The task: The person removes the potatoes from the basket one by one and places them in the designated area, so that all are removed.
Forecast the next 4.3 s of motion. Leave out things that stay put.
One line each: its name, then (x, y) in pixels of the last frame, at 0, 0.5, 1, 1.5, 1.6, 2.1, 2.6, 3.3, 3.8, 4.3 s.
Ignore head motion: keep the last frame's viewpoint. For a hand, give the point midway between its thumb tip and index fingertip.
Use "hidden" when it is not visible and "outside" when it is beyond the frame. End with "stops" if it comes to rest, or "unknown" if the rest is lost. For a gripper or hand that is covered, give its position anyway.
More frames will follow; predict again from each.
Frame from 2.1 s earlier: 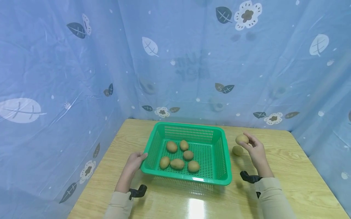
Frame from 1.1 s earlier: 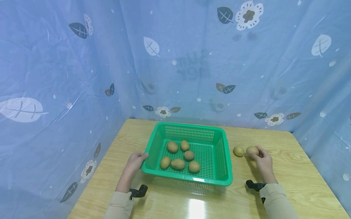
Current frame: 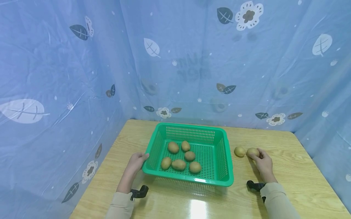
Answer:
right hand: (258, 151) (258, 151) (259, 151) (261, 151) (262, 151) (264, 148) (260, 139) (249, 130) (243, 126) (227, 124)

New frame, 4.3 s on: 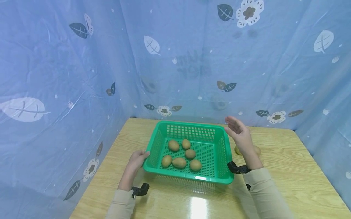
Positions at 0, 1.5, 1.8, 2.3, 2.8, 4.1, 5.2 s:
yellowish oval potato: (196, 165) (196, 165) (196, 165) (196, 165) (196, 165) (195, 165) (193, 155)
right hand: (228, 122) (194, 137) (194, 145) (196, 154) (197, 159) (195, 165) (193, 155)

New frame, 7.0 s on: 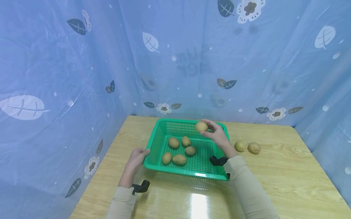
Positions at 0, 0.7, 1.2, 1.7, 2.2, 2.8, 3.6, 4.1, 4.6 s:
yellowish oval potato: hidden (216, 123) (231, 123) (248, 128) (259, 137) (270, 143) (267, 148) stops

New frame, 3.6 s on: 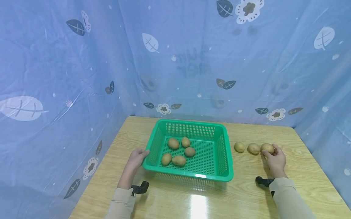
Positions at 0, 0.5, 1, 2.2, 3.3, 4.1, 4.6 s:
right hand: (271, 147) (272, 148) (274, 148) (271, 132) (236, 122) (207, 120) (196, 123)

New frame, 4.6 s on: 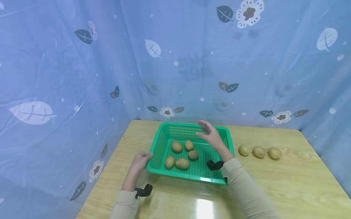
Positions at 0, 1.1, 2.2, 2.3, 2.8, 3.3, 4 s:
right hand: (199, 126) (195, 146) (194, 152) (194, 153) (193, 153) stops

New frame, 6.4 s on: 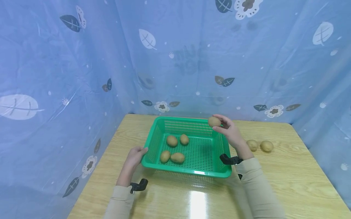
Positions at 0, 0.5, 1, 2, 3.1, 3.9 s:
darker brown potato: (214, 122) (250, 125) (270, 135) (282, 148) stops
right hand: (215, 121) (250, 124) (272, 133) (286, 147) (286, 147) (289, 148)

